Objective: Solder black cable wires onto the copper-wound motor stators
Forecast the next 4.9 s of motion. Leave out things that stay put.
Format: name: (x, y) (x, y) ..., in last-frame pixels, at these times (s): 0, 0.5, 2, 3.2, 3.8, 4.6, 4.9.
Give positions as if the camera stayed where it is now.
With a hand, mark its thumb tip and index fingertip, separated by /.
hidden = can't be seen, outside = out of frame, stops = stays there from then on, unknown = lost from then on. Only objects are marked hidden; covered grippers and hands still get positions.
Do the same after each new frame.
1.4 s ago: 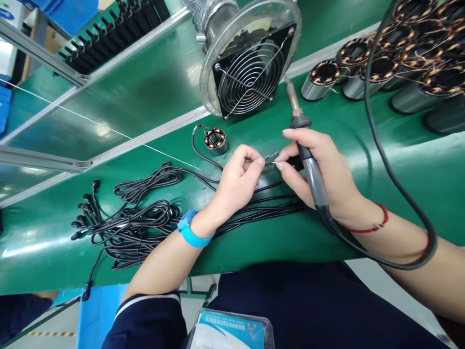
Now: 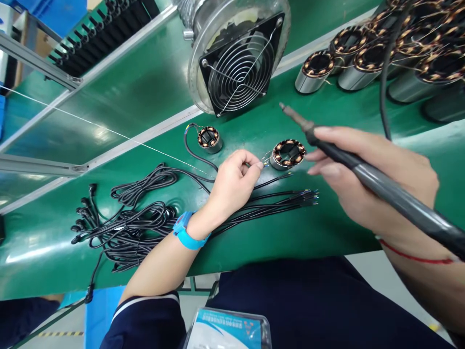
soldering iron: (371, 177) (362, 204) (319, 170) (325, 162) (294, 165) (313, 175) (368, 214)
copper-wound motor stator: (287, 155) (287, 155) (287, 155) (284, 159) (274, 162) (284, 161) (287, 160)
thin silver solder wire: (149, 147) (159, 154) (157, 154) (149, 139) (151, 141) (160, 147) (161, 147)
right hand: (314, 167)/(315, 131) (318, 191)/(315, 185) (285, 162)/(282, 134) (296, 162)/(275, 136) (277, 158)/(261, 139) (289, 166)/(279, 143) (310, 195)/(317, 178)

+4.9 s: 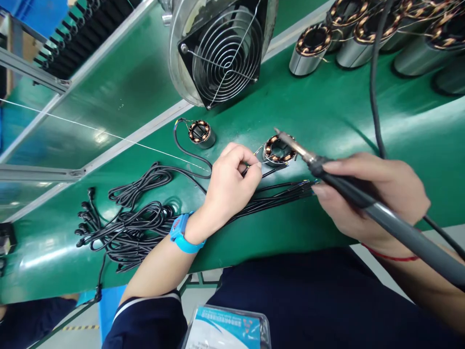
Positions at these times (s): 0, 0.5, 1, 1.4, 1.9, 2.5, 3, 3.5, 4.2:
soldering iron: (367, 204) (360, 213) (361, 213) (360, 176) (308, 159) (315, 150) (298, 160) (304, 166) (330, 144)
copper-wound motor stator: (278, 151) (278, 151) (278, 151) (278, 151) (274, 150) (280, 151) (272, 157) (271, 162) (215, 153)
coiled black cable: (145, 217) (151, 213) (152, 212) (150, 214) (146, 216) (147, 216) (145, 217) (142, 217) (121, 228)
thin silver solder wire: (145, 146) (156, 148) (158, 150) (154, 148) (148, 147) (140, 155) stops
left hand: (252, 166)/(254, 171) (252, 165)/(255, 171) (251, 163)/(254, 169) (251, 163)/(255, 169) (250, 161)/(254, 168) (257, 163)/(254, 147) (261, 156)/(253, 159) (263, 162)/(263, 171) (210, 149)/(204, 139)
right hand: (305, 186)/(309, 168) (312, 198)/(311, 195) (310, 198)/(305, 195) (308, 167)/(299, 144) (276, 159)/(262, 129) (281, 154)/(272, 116) (274, 166)/(259, 135) (273, 155)/(259, 141) (289, 144)/(282, 107)

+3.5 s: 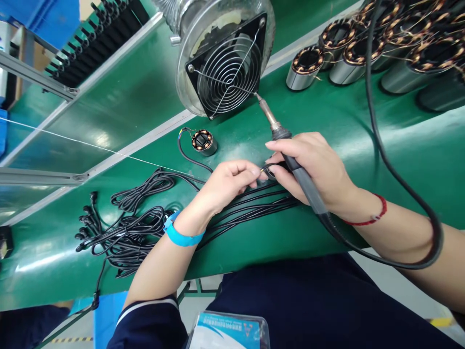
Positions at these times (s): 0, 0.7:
soldering iron: (301, 174) (324, 156)
copper-wound motor stator: (270, 171) (217, 160)
coiled black cable: (147, 222) (125, 232)
left hand: (263, 170)/(263, 179) (212, 156)/(207, 146)
right hand: (272, 164)/(259, 151) (287, 154)/(280, 122)

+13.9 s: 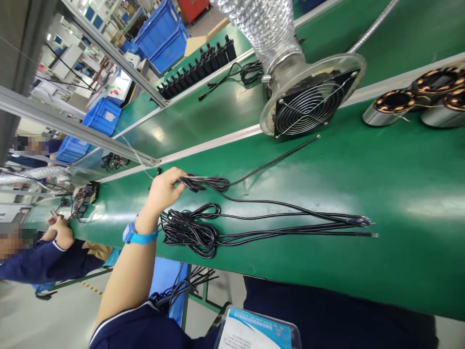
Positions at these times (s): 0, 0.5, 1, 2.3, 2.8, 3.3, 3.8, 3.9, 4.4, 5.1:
soldering iron: hidden hidden outside (419, 130) (382, 177) (369, 194) (358, 198) (357, 197) (362, 191) (385, 186)
copper-wound motor stator: (389, 108) (389, 108) (389, 108) (387, 106) (343, 172) (334, 184) (326, 188) (326, 187) (333, 180) (334, 175)
coiled black cable: (203, 183) (202, 180) (231, 183) (204, 183) stops
thin silver solder wire: hidden hidden (194, 153) (203, 154) stops
left hand: (186, 181)/(191, 180) (240, 190)/(239, 179) (310, 207)/(305, 204) (285, 203)/(287, 204) (289, 187)/(295, 190) (309, 181)/(309, 186) (327, 190)/(309, 193) (325, 187)/(311, 193) (319, 190)/(316, 194) (314, 212)/(311, 209)

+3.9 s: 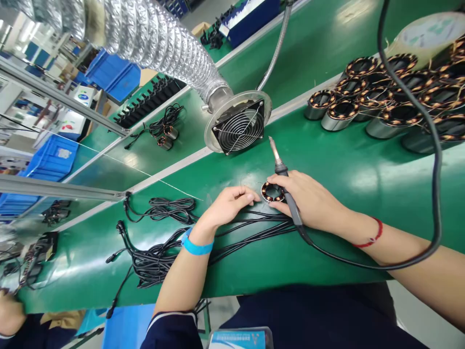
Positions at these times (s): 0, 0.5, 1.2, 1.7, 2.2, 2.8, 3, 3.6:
soldering iron: (290, 199) (293, 193) (303, 187) (320, 188) (327, 190) (310, 197) (307, 203) (302, 185)
copper-wound motor stator: (272, 192) (276, 184) stops
left hand: (263, 197)/(259, 202) (264, 197)/(265, 201) (266, 218)/(263, 216) (261, 200)/(255, 199) (266, 197)/(270, 203) (278, 205)/(277, 233) (282, 207)/(284, 233) (252, 187)/(250, 193)
right hand: (269, 200)/(267, 184) (271, 192)/(273, 171) (286, 184)/(278, 167) (289, 186)/(293, 162) (287, 189)/(288, 170) (278, 201)/(280, 178) (277, 205)/(277, 185) (283, 181)/(278, 160)

